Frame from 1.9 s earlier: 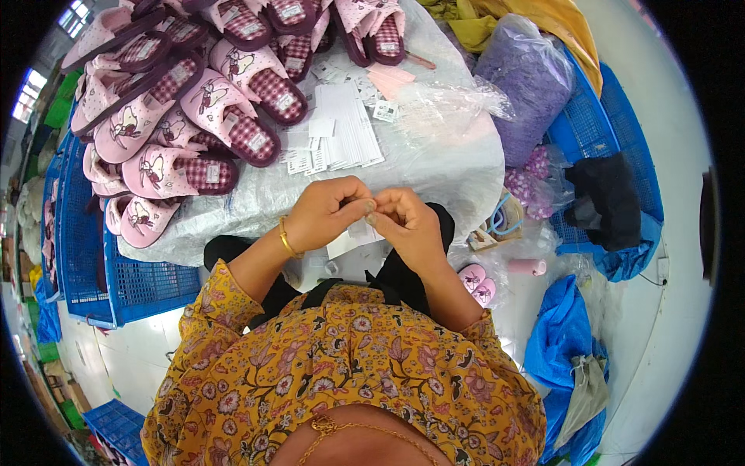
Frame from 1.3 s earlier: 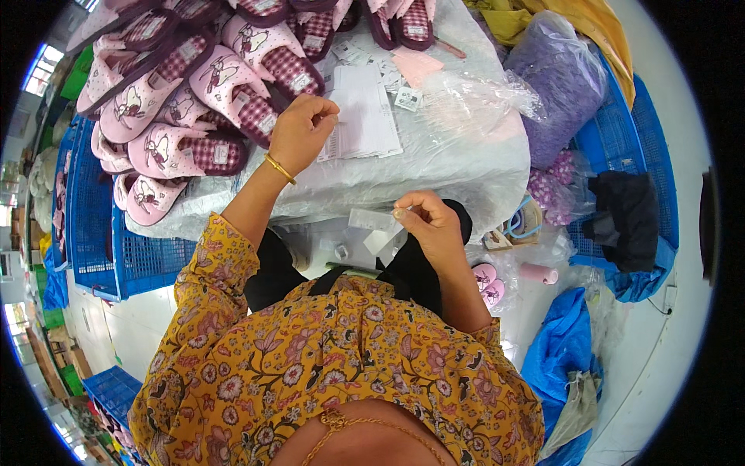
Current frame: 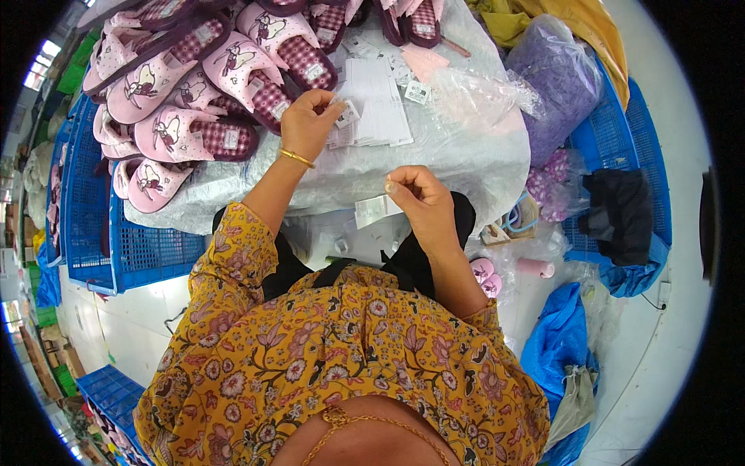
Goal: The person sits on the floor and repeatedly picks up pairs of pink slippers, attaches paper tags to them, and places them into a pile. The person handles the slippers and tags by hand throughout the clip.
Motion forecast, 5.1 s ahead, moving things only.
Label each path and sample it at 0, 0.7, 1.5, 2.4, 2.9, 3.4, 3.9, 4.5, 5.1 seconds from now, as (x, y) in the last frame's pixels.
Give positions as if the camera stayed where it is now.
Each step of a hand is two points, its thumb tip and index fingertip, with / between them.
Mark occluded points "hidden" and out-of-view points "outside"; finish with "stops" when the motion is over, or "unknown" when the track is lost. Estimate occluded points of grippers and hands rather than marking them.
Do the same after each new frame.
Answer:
bunch of long white and pink paper tags: (376, 210) (373, 203) (361, 215) (362, 218) (370, 212) (354, 211) (363, 216) (353, 216) (368, 210)
small white printed tag: (346, 114) (366, 131) (354, 192) hidden hidden hidden hidden hidden hidden
left hand: (341, 104)/(337, 103) (353, 137)/(356, 125) (361, 184)/(360, 191) (319, 141)/(318, 135) (316, 133)/(318, 124) (265, 110)/(264, 97) (235, 75)/(232, 52) outside outside
right hand: (388, 186)/(389, 179) (376, 150)/(385, 129) (367, 198)/(371, 189) (372, 205)/(371, 198) (390, 198)/(390, 191) (373, 196)/(374, 189) (380, 192)/(379, 187) (381, 193)/(381, 189) (387, 188)/(388, 185)

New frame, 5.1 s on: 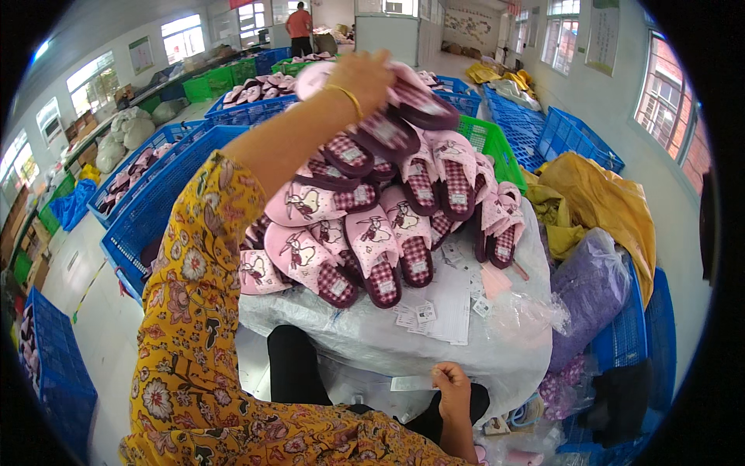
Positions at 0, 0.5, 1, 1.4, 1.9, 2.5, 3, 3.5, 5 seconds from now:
first pair of pink slippers with plaid insoles: (382, 105) (459, 301) (444, 316) stops
bunch of long white and pink paper tags: (413, 382) (450, 401) (448, 393) (438, 384) (433, 384) (433, 387) (432, 384) (429, 383) (427, 381)
left hand: (377, 92)/(377, 82) (467, 299)/(469, 290) (440, 305)/(461, 307) (444, 315)/(460, 314) (452, 325)/(453, 321) (448, 326)/(454, 325) (448, 327)/(460, 319) (454, 320)/(470, 309) (425, 322)/(439, 318)
right hand: (435, 371)/(436, 369) (490, 385)/(494, 383) (460, 357)/(463, 352) (463, 349)/(467, 342) (454, 343)/(465, 332) (453, 340)/(464, 331) (452, 335)/(464, 329) (457, 328)/(457, 326) (441, 337)/(451, 329)

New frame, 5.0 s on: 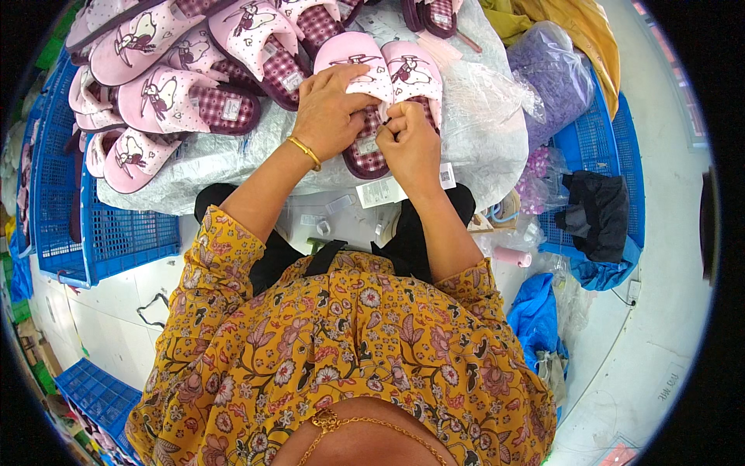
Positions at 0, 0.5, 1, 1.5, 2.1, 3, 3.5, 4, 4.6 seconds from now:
bunch of long white and pink paper tags: (387, 190) (385, 193) (386, 185) (385, 185) (395, 186) (388, 187) (417, 199) (422, 148) (411, 142)
left hand: (356, 114)/(375, 104) (356, 115)/(372, 106) (365, 110)/(372, 105) (366, 104)/(376, 97) (362, 95)/(363, 89) (361, 93)/(362, 87) (363, 92)/(367, 86) (378, 100)/(379, 93) (379, 101)/(377, 98)
right hand: (384, 128)/(395, 115) (383, 130)/(392, 116) (374, 123)/(386, 114) (380, 122)/(394, 110) (433, 171)/(449, 160) (408, 199)/(414, 188) (440, 183)/(442, 177) (457, 146)/(461, 124) (428, 153)/(437, 145)

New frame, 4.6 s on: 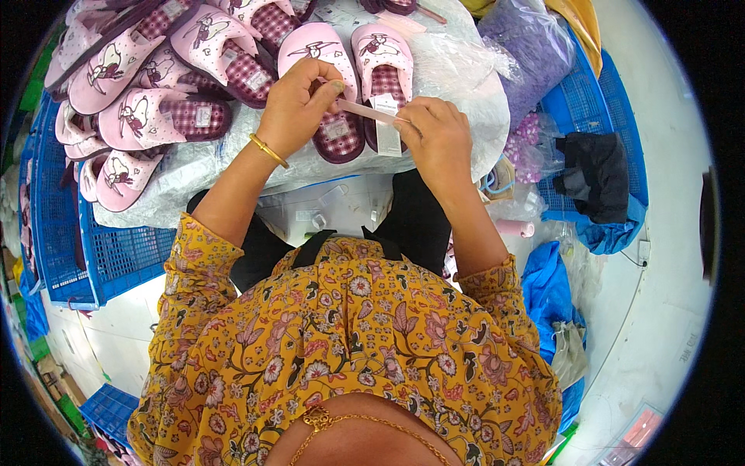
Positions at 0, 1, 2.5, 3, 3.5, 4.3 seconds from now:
bunch of long white and pink paper tags: (378, 119) (362, 124) (363, 133) (363, 133) (362, 133) (358, 139)
left hand: (339, 84)/(337, 82) (348, 96)/(355, 92) (364, 110)/(365, 105) (365, 110)/(367, 108) (364, 111)/(367, 108) (360, 115)/(364, 107)
right hand: (398, 128)/(405, 118) (384, 122)/(390, 103) (389, 110)/(386, 107) (385, 108)/(386, 101) (383, 109)/(386, 104) (377, 116)/(381, 113)

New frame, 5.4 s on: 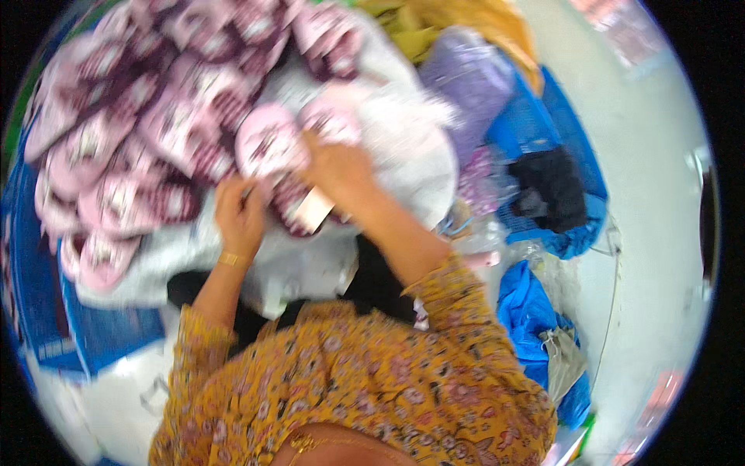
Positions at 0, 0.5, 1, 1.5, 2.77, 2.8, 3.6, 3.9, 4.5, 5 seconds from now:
first pair of pink slippers with plaid insoles: (300, 161) (343, 188) outside hidden hidden hidden hidden hidden hidden hidden
second pair of pink slippers with plaid insoles: hidden (145, 19) (145, 19) (145, 19) (304, 117) (314, 130) (333, 164) (346, 138) (336, 145) (336, 145)
bunch of long white and pink paper tags: (312, 209) (397, 222) outside hidden hidden hidden hidden hidden hidden hidden
left hand: (255, 188)/(255, 183) (250, 183)/(247, 179) (255, 187)/(250, 184) (261, 187)/(257, 182) (253, 179)/(250, 176) (253, 179)/(251, 177) (280, 185)/(272, 174) (298, 155)/(285, 139) (288, 159)/(277, 148) (286, 160)/(278, 150)
right hand: (298, 174)/(311, 138) (373, 166)/(368, 145) outside (184, 8)/outside (330, 98)/(316, 55) (346, 124)/(334, 82) (344, 165)/(340, 133) (355, 142)/(353, 109) (373, 82)/(372, 75) (356, 91)/(356, 91)

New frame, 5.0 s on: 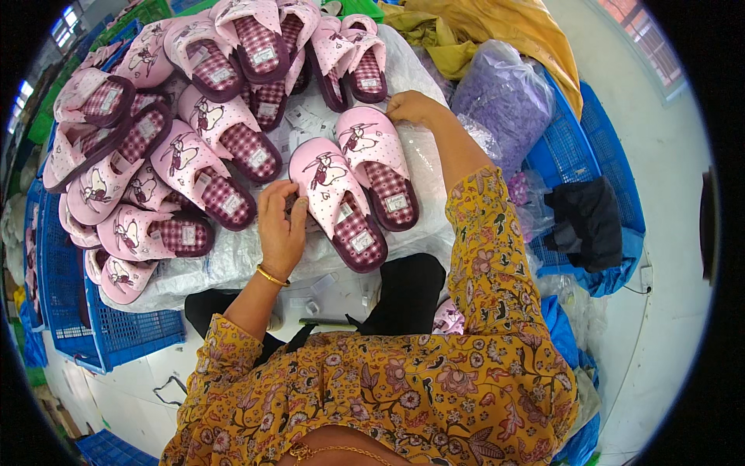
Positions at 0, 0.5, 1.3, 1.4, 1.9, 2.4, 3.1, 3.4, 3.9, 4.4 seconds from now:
pink paper tag: hidden hidden (402, 111) (402, 110) (432, 79) (397, 185) (445, 145) (425, 132) (441, 150) (436, 150)
left hand: (302, 200)/(295, 189) (302, 200)/(295, 189) (301, 199)/(294, 188) (301, 199)/(294, 188) (287, 188)/(277, 172) (389, 192)/(382, 187) (433, 149)/(431, 152) (421, 135)/(421, 136) (436, 151)/(435, 155) (431, 151)/(430, 154)
right hand: (387, 119)/(387, 118) (382, 111)/(385, 115) (391, 101)/(406, 97) (390, 95)/(411, 94) (432, 73)/(451, 66) (424, 157)/(428, 140) (417, 215)/(417, 203) (410, 196)/(407, 189) (416, 203)/(416, 198) (420, 206)/(419, 201)

